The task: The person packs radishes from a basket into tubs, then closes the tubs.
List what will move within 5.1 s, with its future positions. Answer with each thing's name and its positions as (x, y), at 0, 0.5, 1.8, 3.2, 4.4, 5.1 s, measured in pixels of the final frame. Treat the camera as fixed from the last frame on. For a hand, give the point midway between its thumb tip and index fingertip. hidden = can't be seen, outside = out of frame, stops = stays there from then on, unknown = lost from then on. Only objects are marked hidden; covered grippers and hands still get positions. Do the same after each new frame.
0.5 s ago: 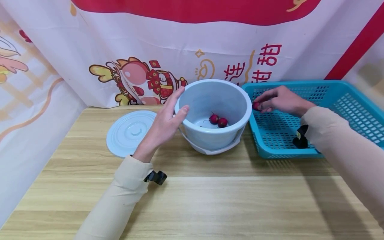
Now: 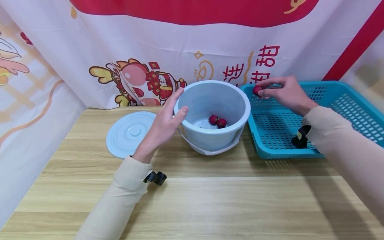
small red radish: (257, 91) (245, 84) (214, 97) hidden hidden hidden
right hand: (252, 87) (241, 82) (210, 97) (201, 89) (143, 102) (126, 114)

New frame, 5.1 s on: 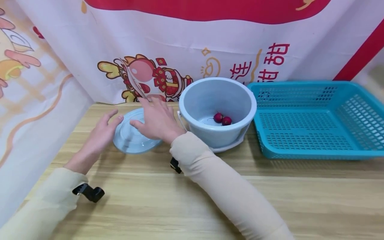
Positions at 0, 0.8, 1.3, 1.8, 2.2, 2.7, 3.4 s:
round light blue tub lid: (139, 131) (139, 128) (137, 125) (129, 121) (120, 106) (143, 92) (212, 97)
left hand: (116, 111) (111, 114) (108, 116) (99, 116) (91, 99) (118, 84) (181, 91)
right hand: (133, 110) (142, 123) (144, 122) (149, 112) (141, 97) (162, 87) (229, 86)

